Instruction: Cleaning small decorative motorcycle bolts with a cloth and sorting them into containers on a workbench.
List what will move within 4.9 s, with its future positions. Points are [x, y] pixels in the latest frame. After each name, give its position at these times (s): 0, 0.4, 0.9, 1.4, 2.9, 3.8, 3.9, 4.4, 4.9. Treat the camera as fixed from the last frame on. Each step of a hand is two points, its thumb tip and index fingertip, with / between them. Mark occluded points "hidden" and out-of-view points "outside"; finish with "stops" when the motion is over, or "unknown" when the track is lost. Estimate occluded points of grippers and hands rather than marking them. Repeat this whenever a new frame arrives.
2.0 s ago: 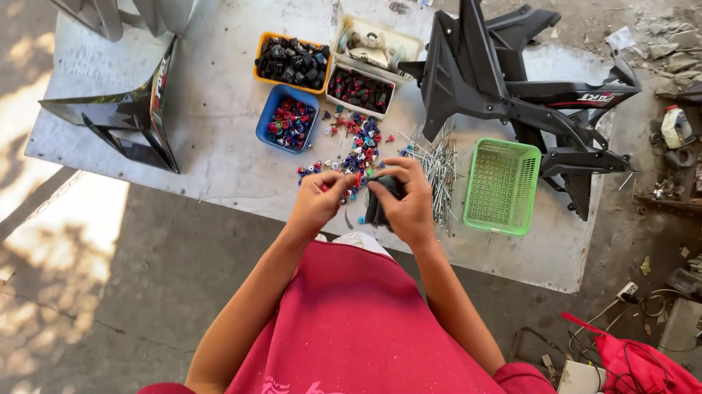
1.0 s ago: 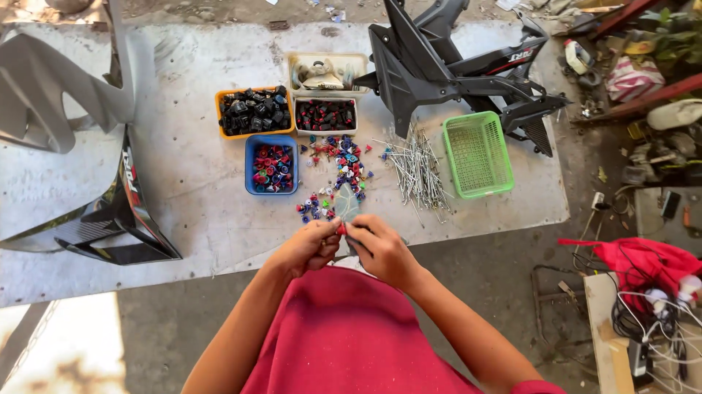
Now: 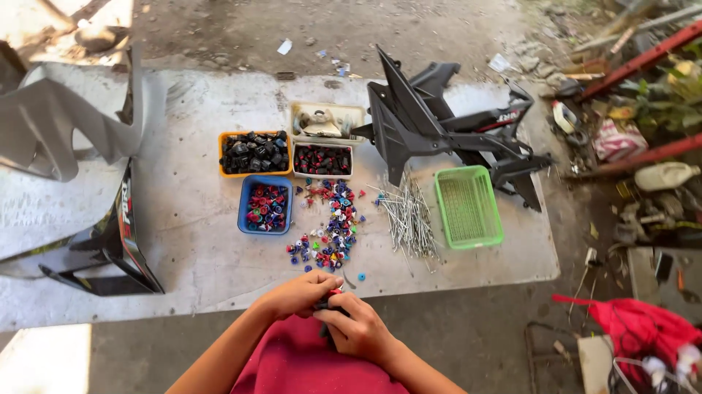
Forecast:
dark grey cloth: [328, 321] [364, 307] [384, 282] [340, 261] [359, 288] [361, 254] [357, 255] [325, 289] [329, 299]
red decorative bolt: [333, 292] [351, 274] [363, 262] [329, 244] [350, 251] hidden hidden hidden hidden
left hand: [340, 281]/[323, 297] [344, 274]/[341, 285] [356, 257]/[364, 275] [325, 231]/[317, 259] [343, 251]/[347, 253] [339, 239]/[346, 241] [332, 231]/[347, 225] [321, 259]/[332, 249] [340, 257]/[344, 248]
right hand: [327, 317]/[316, 314] [360, 294]/[353, 289] [376, 272]/[375, 266] [336, 252]/[331, 250] [361, 239]/[363, 256] [351, 240]/[348, 231] [352, 244]/[348, 231] [328, 270]/[326, 261] [341, 257]/[336, 256]

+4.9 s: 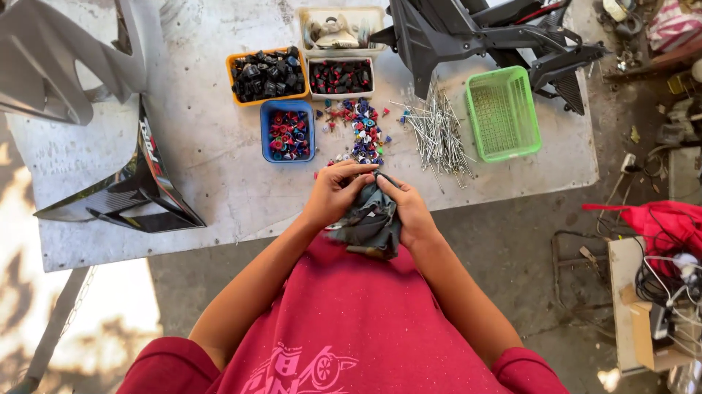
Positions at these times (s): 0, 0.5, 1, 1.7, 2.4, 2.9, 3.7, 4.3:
dark grey cloth: [369, 221] [420, 198] [427, 175] [367, 174] [368, 197] [403, 208] [411, 194] [364, 224]
red decorative bolt: hidden hidden hidden hidden hidden hidden [377, 172] [262, 161]
left hand: [375, 178]/[379, 168] [407, 154]/[412, 147] [404, 144]/[413, 158] [358, 184]/[345, 184] [359, 177]/[359, 202] [385, 173]/[372, 181] [384, 176]/[375, 179] [267, 158]/[263, 161]
right hand: [376, 178]/[371, 179] [410, 162]/[406, 161] [414, 170]/[410, 161] [359, 183]/[358, 173] [363, 192]/[366, 180] [388, 182]/[383, 190] [383, 171]/[386, 186] [366, 209]/[373, 223]

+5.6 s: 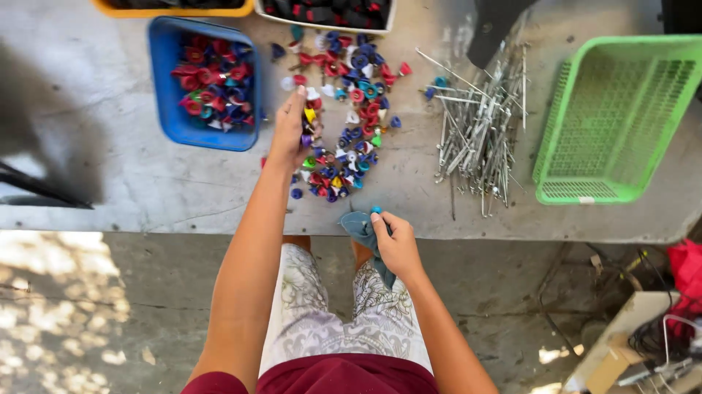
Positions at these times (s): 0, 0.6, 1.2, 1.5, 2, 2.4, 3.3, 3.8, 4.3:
dark grey cloth: [367, 239] [347, 255] [352, 339] outside outside outside outside [232, 369] [316, 253]
white decorative bolt: hidden [317, 162] [332, 271] [405, 347] [423, 347] outside [211, 322] [171, 125] [154, 37]
purple decorative bolt: [306, 140] [296, 191] [300, 310] hidden hidden hidden hidden [170, 347] hidden
yellow decorative bolt: [310, 114] [298, 175] [308, 287] [302, 306] [284, 362] outside hidden hidden hidden
left hand: [302, 85]/[311, 104] [303, 153]/[322, 134] [330, 264]/[344, 257] [361, 337]/[390, 333] [394, 350]/[411, 362] outside [197, 312]/[222, 359] [175, 267]/[199, 288] [142, 57]/[166, 85]
right hand: [376, 217]/[374, 238] [377, 230]/[364, 251] [341, 341]/[339, 327] outside outside outside/[365, 352] outside/[177, 374] [179, 308]/[194, 314] [325, 207]/[338, 199]

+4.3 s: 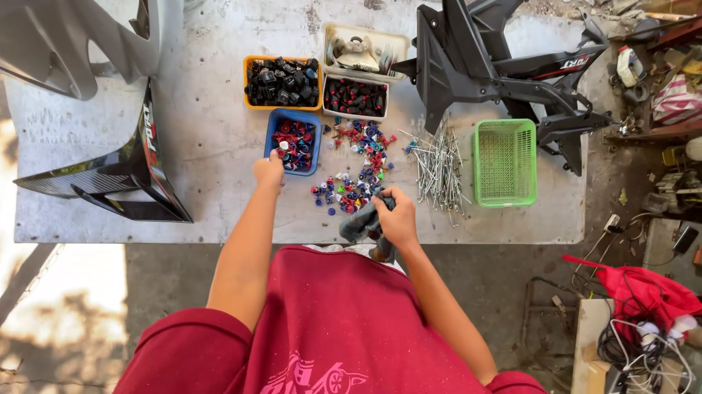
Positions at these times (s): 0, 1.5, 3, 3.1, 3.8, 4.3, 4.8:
dark grey cloth: [367, 222] [371, 231] [411, 225] [419, 236] [389, 228] [371, 238] [356, 221]
white decorative bolt: hidden [361, 180] [409, 201] [417, 207] [382, 204] [277, 151] hidden
yellow decorative bolt: hidden hidden [384, 205] [395, 210] [361, 208] [346, 197] [331, 186]
left hand: [276, 152]/[281, 165] [355, 173]/[360, 185] [405, 209]/[406, 200] [410, 210]/[416, 206] [376, 209]/[377, 204] [276, 152]/[283, 162] [329, 177]/[345, 177]
right hand: [374, 198]/[379, 196] [373, 205]/[365, 190] [413, 212]/[417, 212] [417, 215]/[420, 221] [389, 211]/[394, 215] [384, 223]/[377, 232] [375, 208]/[365, 214]

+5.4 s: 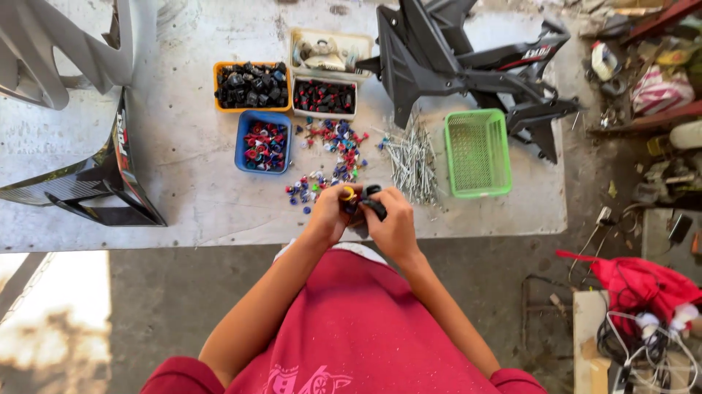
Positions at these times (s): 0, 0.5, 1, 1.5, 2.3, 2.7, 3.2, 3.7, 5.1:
dark grey cloth: [369, 208] [401, 185] [351, 183] [292, 230] [325, 179] [350, 157] [353, 218] [341, 227] [353, 222]
purple decorative bolt: [349, 206] [338, 202] [326, 197] [313, 192] [319, 167] [333, 175] [349, 184] [242, 146] hidden
yellow decorative bolt: [349, 193] [362, 209] [319, 208] [308, 195] [289, 174] [328, 176] [328, 197] hidden [345, 172]
left hand: [351, 196]/[365, 185] [385, 194]/[396, 194] [337, 172]/[330, 201] [311, 181]/[298, 201] [314, 170]/[311, 174] [344, 168]/[344, 173] [345, 184]/[339, 183] [243, 148]/[245, 157] [340, 167]/[340, 188]
right hand: [360, 206]/[368, 203] [399, 203]/[402, 196] [355, 201]/[349, 195] [307, 200]/[306, 206] [342, 164]/[336, 167] [350, 171]/[348, 163] [359, 188]/[350, 199] [366, 192]/[362, 203] [355, 200]/[351, 185]

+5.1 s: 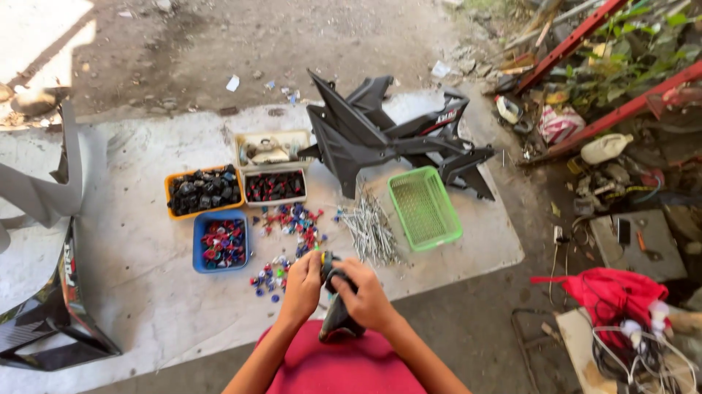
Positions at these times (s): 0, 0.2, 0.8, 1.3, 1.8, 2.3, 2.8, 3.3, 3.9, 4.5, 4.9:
dark grey cloth: [339, 303] [352, 275] [336, 286] [282, 325] [280, 333] [302, 269] [346, 268] [320, 252] [300, 332] [320, 350] [328, 329]
yellow decorative bolt: [322, 257] [340, 261] [315, 262] [294, 277] [273, 293] [276, 274] [318, 250] [306, 255] [275, 309] [229, 260] [230, 236]
left hand: [317, 254]/[321, 273] [333, 255]/[339, 276] [312, 248]/[315, 270] [268, 278]/[261, 285] [273, 291]/[259, 300] [288, 271]/[283, 285] [320, 252]/[326, 249] [301, 251]/[300, 252] [272, 310]/[276, 302] [227, 261]/[224, 263] [293, 271]/[290, 258]
right hand: [336, 282]/[330, 269] [353, 278]/[343, 257] [339, 272]/[321, 265] [287, 296]/[279, 278] [287, 303]/[278, 291] [298, 278]/[291, 279] [343, 233]/[338, 230] [314, 268]/[311, 250] [284, 292]/[289, 305] [321, 324]/[326, 343] [328, 313]/[334, 328]

